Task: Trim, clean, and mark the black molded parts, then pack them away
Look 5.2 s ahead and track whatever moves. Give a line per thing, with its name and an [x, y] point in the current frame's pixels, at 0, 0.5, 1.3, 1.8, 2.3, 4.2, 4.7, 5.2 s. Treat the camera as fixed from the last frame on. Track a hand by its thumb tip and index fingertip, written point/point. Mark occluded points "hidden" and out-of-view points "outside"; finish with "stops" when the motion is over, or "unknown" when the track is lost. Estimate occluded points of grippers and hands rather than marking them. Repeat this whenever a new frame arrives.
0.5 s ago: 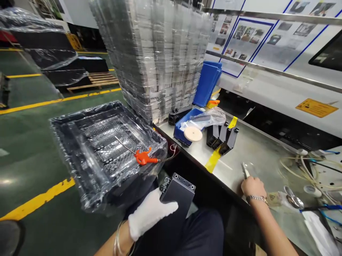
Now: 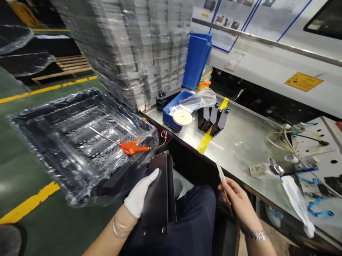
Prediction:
black molded housing: [159, 196] [162, 197] [167, 198] [181, 216] hidden [184, 228] [188, 248] [183, 241]
trimming knife with pale handle: [223, 181] [208, 207] [190, 251] [201, 188] [190, 188] [201, 201] [199, 196] [198, 198]
right hand: [223, 181]/[219, 181] [214, 214]/[208, 217] [198, 250]/outside [210, 203]/[205, 190] [204, 205]/[199, 191] [212, 217]/[213, 219] [202, 203]/[208, 200] [204, 201]/[203, 202]

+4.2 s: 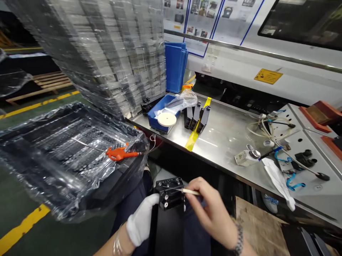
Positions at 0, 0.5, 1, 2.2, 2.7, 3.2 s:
black molded housing: [170, 217] [171, 231] [168, 228] hidden hidden [161, 206]
trimming knife with pale handle: [186, 191] [184, 187] [181, 187] [182, 194] [176, 192] [183, 191]
left hand: [163, 194]/[171, 197] [179, 202]/[190, 220] [174, 200]/[182, 217] unknown
right hand: [188, 198]/[188, 199] [183, 190]/[189, 187] [183, 187]/[183, 189] [191, 204]/[185, 194] [184, 200]/[179, 191] [191, 196]/[185, 188]

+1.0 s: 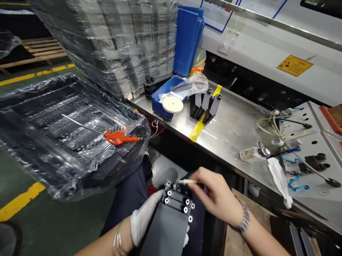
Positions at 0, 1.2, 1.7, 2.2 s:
black molded housing: [170, 222] hidden hidden [164, 200]
trimming knife with pale handle: [188, 182] [188, 191] [182, 188] [190, 188]
right hand: [190, 183]/[190, 185] [198, 202]/[192, 191] [190, 197]/[185, 187] [199, 194]/[192, 185]

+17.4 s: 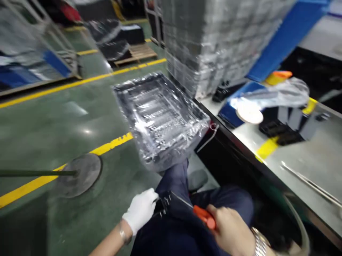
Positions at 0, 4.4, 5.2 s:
black molded housing: [160, 210] hidden [256, 243]
orange air blow gun: [205, 216] [218, 133] [218, 133]
right hand: [214, 226]/[210, 225] [307, 243]/[307, 238] [288, 239]/[291, 233]

